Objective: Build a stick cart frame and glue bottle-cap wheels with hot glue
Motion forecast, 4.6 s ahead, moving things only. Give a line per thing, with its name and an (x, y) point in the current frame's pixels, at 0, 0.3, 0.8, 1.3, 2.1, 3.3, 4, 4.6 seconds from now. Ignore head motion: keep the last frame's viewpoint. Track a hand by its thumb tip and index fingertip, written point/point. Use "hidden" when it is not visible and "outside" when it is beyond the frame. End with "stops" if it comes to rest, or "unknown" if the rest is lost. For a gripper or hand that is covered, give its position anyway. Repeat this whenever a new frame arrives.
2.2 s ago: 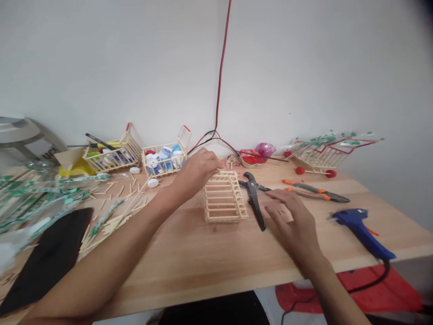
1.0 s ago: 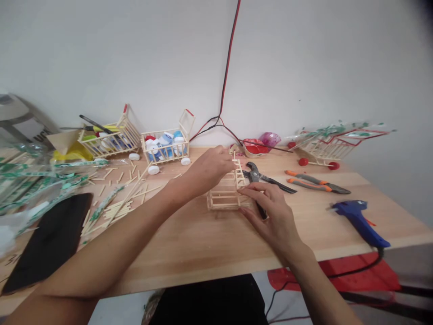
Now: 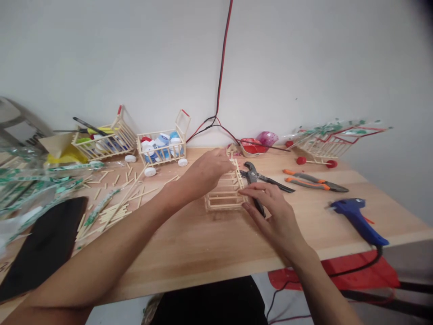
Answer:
left hand: (226, 168)/(235, 174) (225, 165)/(239, 168) (226, 168)/(240, 174) (224, 169)/(237, 176) (225, 170)/(238, 178) (232, 164)/(233, 168) (232, 159)/(236, 160) (231, 161)/(232, 165)

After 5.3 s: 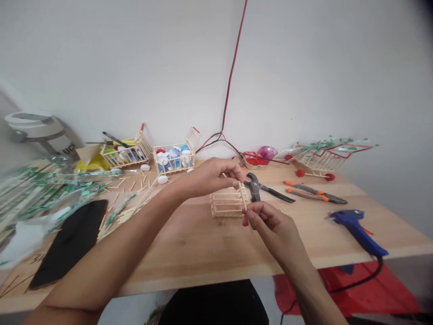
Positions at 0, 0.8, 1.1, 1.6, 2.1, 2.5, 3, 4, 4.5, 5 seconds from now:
black cutting shears: (256, 189) (256, 189) (256, 189) (261, 188) (257, 220) (216, 224) (206, 223) (196, 225) (188, 226) (180, 225)
thin wooden sticks: (243, 197) (184, 199) (188, 193) (189, 199) (198, 205) (188, 213) (180, 215) (165, 222) (163, 222) (154, 227)
left hand: (239, 185)/(244, 184) (194, 180)/(191, 183) (197, 184)/(196, 187) (198, 190)/(198, 193) (208, 198)/(204, 200) (194, 213)/(188, 218) (184, 215)/(179, 219) (161, 227)/(173, 226) (157, 228)/(171, 226) (150, 232)/(163, 231)
right hand: (247, 210)/(247, 220) (276, 202)/(282, 189) (265, 202)/(270, 189) (264, 198)/(270, 193) (254, 238)/(250, 233) (210, 243)/(216, 251) (197, 241)/(201, 232) (188, 243)/(199, 245) (180, 242)/(197, 253) (173, 238)/(193, 249)

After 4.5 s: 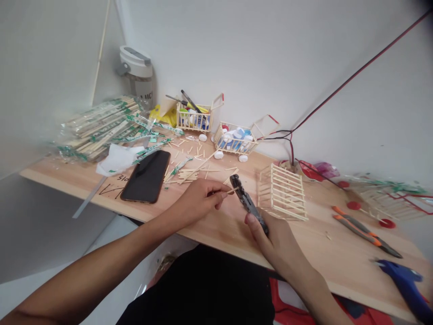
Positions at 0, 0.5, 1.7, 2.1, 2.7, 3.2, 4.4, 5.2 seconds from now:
black cutting shears: (248, 204) (235, 199) (312, 199) (367, 207) (388, 221) (376, 219) (382, 220) (316, 230)
thin wooden sticks: (230, 190) (216, 191) hidden hidden (236, 177) (234, 167) (232, 181) (239, 209)
left hand: (226, 194)/(234, 197) (215, 195)/(221, 198) (222, 175)/(221, 181) (228, 180)/(231, 180) (242, 179)/(239, 181) (237, 176)/(238, 175) (240, 181)/(240, 186) (257, 210)/(248, 213)
right hand: (246, 215)/(251, 230) (233, 208)/(242, 225) (315, 210)/(284, 215) (377, 214)/(329, 211) (399, 226)/(350, 218) (390, 225)/(345, 218) (391, 227)/(346, 218) unknown

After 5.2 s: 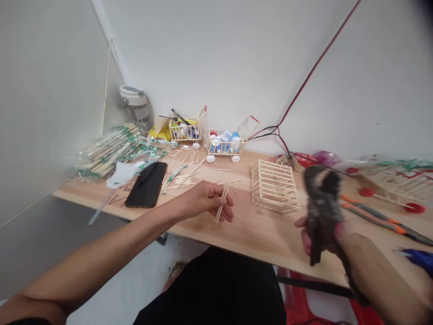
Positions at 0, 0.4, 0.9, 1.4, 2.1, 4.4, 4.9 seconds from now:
black cutting shears: (295, 215) (260, 222) (243, 221) (239, 220) (226, 209) (348, 201) (351, 201)
thin wooden sticks: (222, 203) (221, 225) (209, 232) (207, 229) (198, 219) (222, 178) (219, 183)
left hand: (235, 201)/(233, 207) (237, 226)/(237, 232) (225, 233)/(232, 233) (217, 230)/(224, 230) (205, 218)/(210, 220) (224, 185)/(223, 184) (220, 190)/(215, 194)

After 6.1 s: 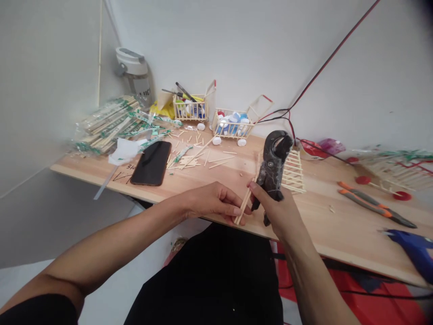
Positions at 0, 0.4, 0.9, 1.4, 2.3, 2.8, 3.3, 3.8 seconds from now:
black cutting shears: (271, 172) (276, 165) (260, 170) (254, 177) (242, 196) (239, 194) (230, 188) (217, 183)
thin wooden sticks: (244, 204) (245, 195) (232, 200) (217, 191) (212, 202) (210, 200) (205, 197) (191, 193)
left hand: (250, 217)/(252, 217) (244, 222)/(243, 219) (247, 188)/(240, 202) (228, 187)/(223, 196) (223, 198)/(219, 207) (220, 197)/(215, 207) (215, 195)/(208, 203) (205, 189)/(197, 196)
right hand: (248, 182)/(253, 197) (251, 172)/(253, 184) (239, 178)/(242, 192) (246, 185)/(240, 191) (249, 202)/(254, 226) (243, 201)/(253, 224) (232, 197)/(247, 215) (218, 189)/(231, 205)

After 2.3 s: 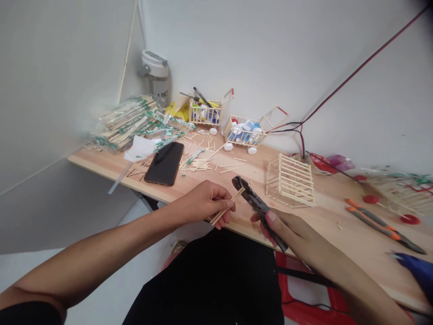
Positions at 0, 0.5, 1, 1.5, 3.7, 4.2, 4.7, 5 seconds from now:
black cutting shears: (256, 204) (253, 201) (242, 195) (228, 188) (371, 186) (346, 182) (338, 194) (346, 193)
thin wooden sticks: (227, 207) (225, 205) (218, 202) (205, 196) hidden hidden hidden hidden
left hand: (238, 204)/(233, 213) (234, 203)/(229, 212) (228, 200)/(222, 207) (219, 193)/(210, 200) (236, 165)/(232, 168) (231, 161)/(228, 163) (230, 157)/(229, 160) (231, 156)/(228, 161)
right hand: (265, 210)/(266, 236) (259, 209)/(265, 233) (245, 203)/(258, 223) (231, 195)/(241, 212) (350, 190)/(344, 205) (326, 185)/(336, 195) (316, 197)/(334, 197) (326, 196)/(332, 194)

